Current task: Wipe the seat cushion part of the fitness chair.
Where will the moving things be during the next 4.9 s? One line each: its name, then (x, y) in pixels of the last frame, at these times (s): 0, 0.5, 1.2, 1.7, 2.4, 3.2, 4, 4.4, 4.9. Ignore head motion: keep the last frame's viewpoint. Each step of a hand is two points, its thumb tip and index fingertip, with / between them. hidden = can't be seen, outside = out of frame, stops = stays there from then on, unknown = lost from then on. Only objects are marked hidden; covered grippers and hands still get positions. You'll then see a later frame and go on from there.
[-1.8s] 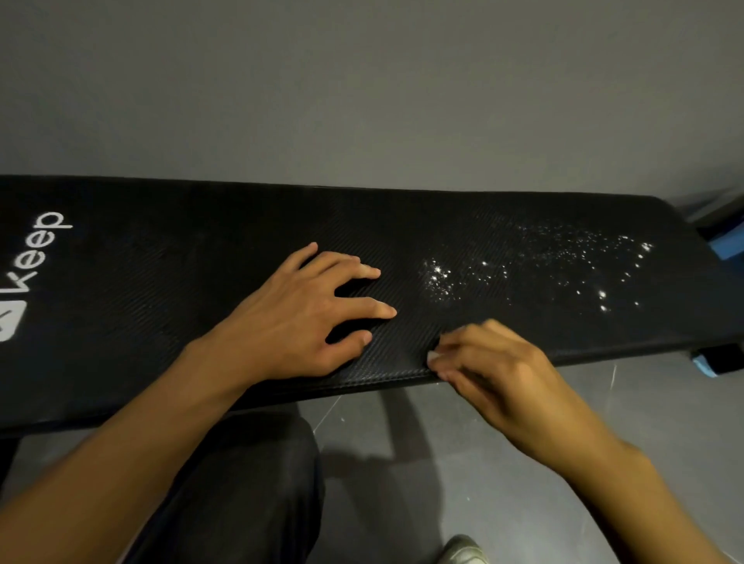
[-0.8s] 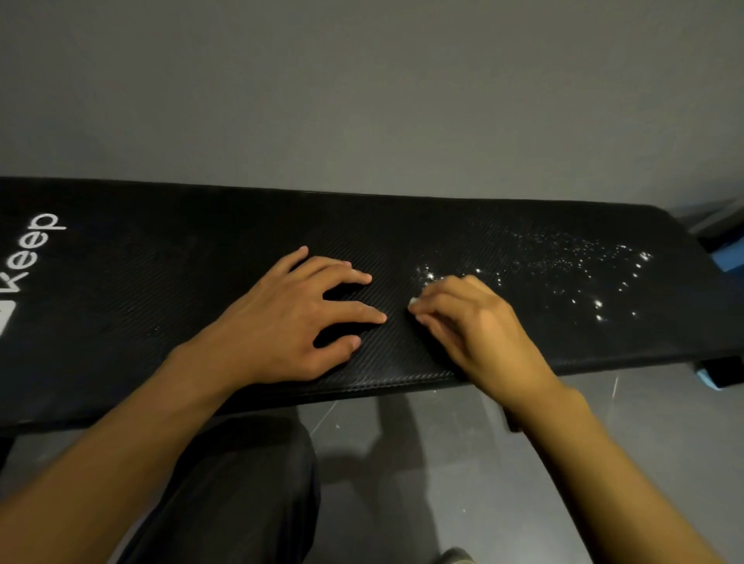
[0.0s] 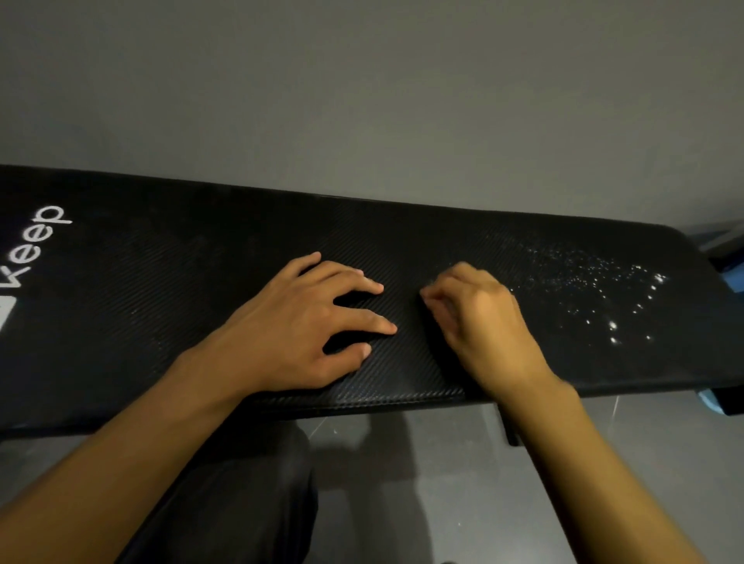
crumpled white wipe: (424, 293) hidden hidden (410, 221) (398, 277) (430, 311) (454, 317) (457, 348) (462, 328)
left hand: (369, 348)/(394, 321) (369, 347)/(394, 323) (367, 339)/(393, 317) (365, 334)/(392, 317) (363, 333)/(390, 316) (398, 343)/(432, 288) (451, 332)/(458, 317) (453, 356)/(461, 346) (451, 339)/(465, 326)
right hand: (430, 301)/(424, 295) (421, 270)/(415, 263) (414, 271)/(409, 257) (419, 219)/(415, 221) (405, 286)/(394, 276) (467, 406)/(465, 357) (458, 405)/(464, 360) (453, 407)/(464, 362) (455, 411)/(463, 364)

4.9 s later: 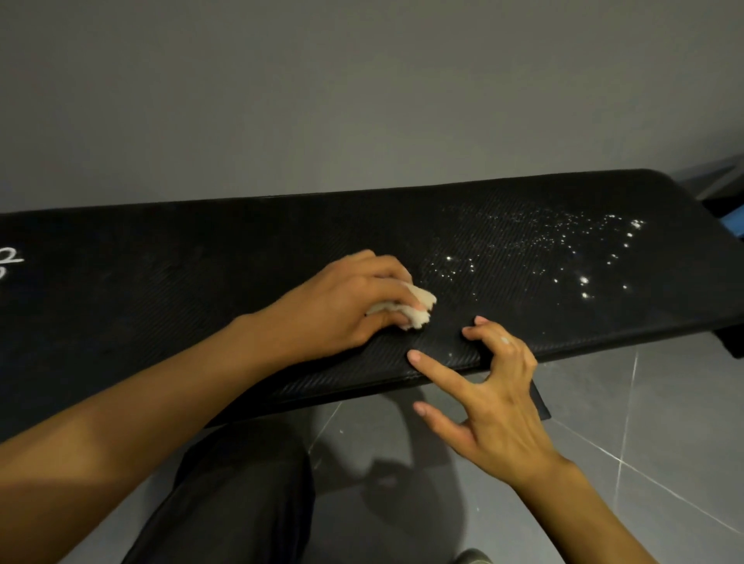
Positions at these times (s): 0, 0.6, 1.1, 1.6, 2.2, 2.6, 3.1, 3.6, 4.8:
crumpled white wipe: (413, 305) (413, 298) (393, 241) (398, 251) (406, 246) (405, 235) (389, 207) (417, 239) (431, 295)
left hand: (404, 317)/(418, 303) (407, 312)/(423, 301) (393, 254)/(404, 240) (393, 266)/(409, 252) (404, 257)/(417, 242) (407, 242)/(416, 230) (399, 215)/(403, 205) (425, 247)/(434, 239) (425, 305)/(443, 294)
right hand: (418, 390)/(419, 342) (422, 390)/(422, 342) (421, 390)/(420, 342) (429, 369)/(421, 338) (428, 366)/(424, 334) (426, 367)/(419, 335) (426, 365)/(421, 333) (426, 365)/(421, 333) (423, 371)/(422, 333)

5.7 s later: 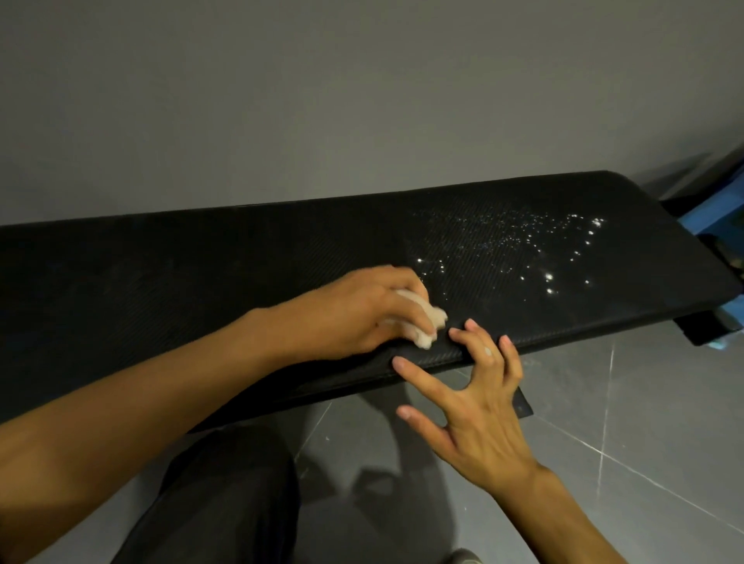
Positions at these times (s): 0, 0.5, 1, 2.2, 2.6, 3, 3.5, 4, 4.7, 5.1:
crumpled white wipe: (422, 319) (402, 263) (411, 254) (409, 239) (410, 236) (413, 253) (418, 265) (449, 326) (446, 293) (434, 262)
left hand: (412, 329)/(428, 325) (404, 273)/(414, 266) (416, 264)/(425, 260) (412, 243)/(418, 238) (408, 243)/(421, 235) (413, 260)/(428, 254) (423, 275)/(432, 264) (445, 335)/(461, 329) (446, 303)/(459, 291) (437, 268)/(447, 258)
right hand: (402, 393)/(401, 346) (407, 386)/(403, 343) (405, 381)/(402, 343) (405, 388)/(404, 338) (407, 384)/(404, 338) (407, 382)/(405, 338) (411, 385)/(405, 336) (428, 385)/(429, 337) stops

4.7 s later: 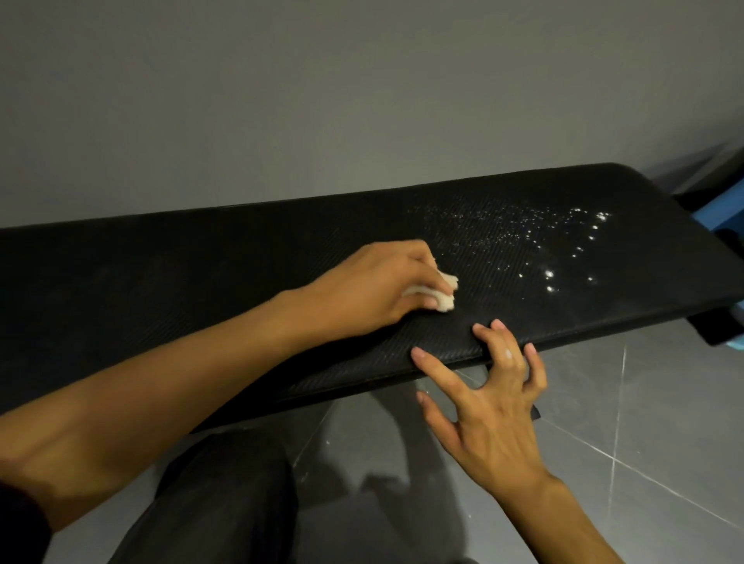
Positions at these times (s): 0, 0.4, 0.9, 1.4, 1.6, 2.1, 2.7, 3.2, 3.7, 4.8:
crumpled white wipe: (438, 292) (426, 259) (423, 258) (415, 244) (392, 201) (428, 234) (397, 193) (418, 232) (430, 250) (456, 294)
left hand: (438, 303)/(452, 290) (429, 266)/(440, 255) (423, 264)/(435, 256) (415, 252)/(428, 246) (399, 201)/(404, 195) (429, 238)/(441, 230) (403, 195)/(407, 189) (422, 238)/(431, 231) (433, 257)/(446, 249) (457, 300)/(472, 293)
right hand: (423, 383)/(421, 339) (423, 385)/(422, 337) (426, 388)/(423, 340) (425, 391)/(419, 343) (425, 392)/(416, 342) (428, 393)/(418, 343) (429, 391)/(417, 343) (429, 395)/(418, 343) (430, 392)/(422, 340) (436, 395)/(421, 339)

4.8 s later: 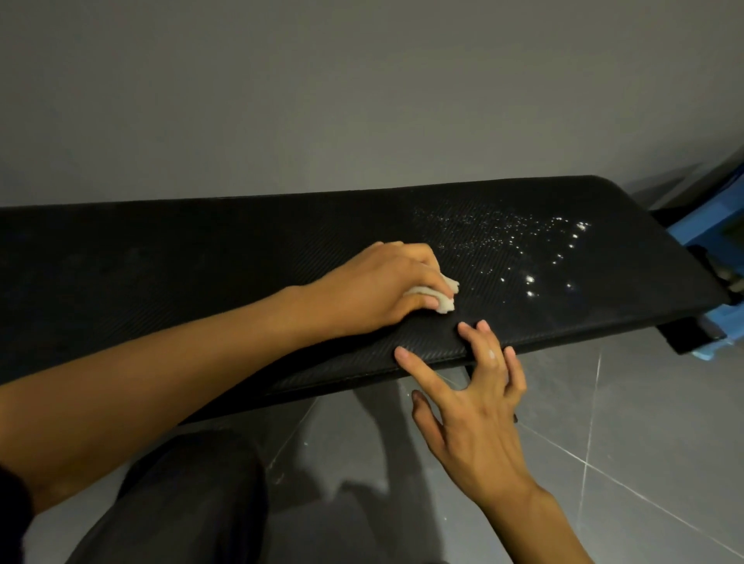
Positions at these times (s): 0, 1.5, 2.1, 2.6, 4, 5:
crumpled white wipe: (439, 295) (430, 264) (402, 218) (409, 209) (433, 244) (472, 292)
left hand: (440, 301)/(455, 295) (434, 273)/(445, 262) (413, 227)/(420, 217) (412, 212)/(423, 204) (436, 247)/(444, 240) (478, 295)/(490, 289)
right hand: (416, 395)/(403, 339) (434, 408)/(419, 340) (408, 356)/(410, 307) (407, 356)/(411, 308) (406, 356)/(411, 309) (438, 376)/(450, 326)

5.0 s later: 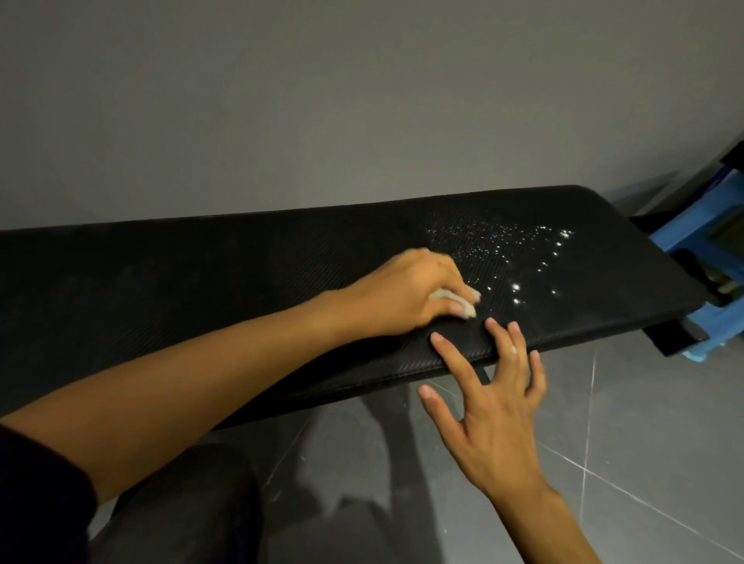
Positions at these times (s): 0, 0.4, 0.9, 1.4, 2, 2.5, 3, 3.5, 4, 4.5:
crumpled white wipe: (459, 301) (465, 305) (459, 285) (408, 222) (422, 233) (413, 216) (419, 221) (425, 233) (457, 272) (455, 264)
left hand: (465, 304)/(476, 298) (474, 315)/(484, 307) (459, 287)/(468, 277) (418, 223)/(420, 215) (426, 237)/(435, 228) (419, 216)/(423, 209) (427, 221)/(429, 208) (432, 240)/(436, 231) (463, 279)/(472, 269) (465, 270)/(473, 261)
right hand: (428, 385)/(439, 335) (424, 389)/(436, 338) (426, 389)/(438, 338) (425, 391)/(436, 338) (424, 387)/(436, 336) (426, 385)/(437, 336) (447, 359)/(445, 317) stops

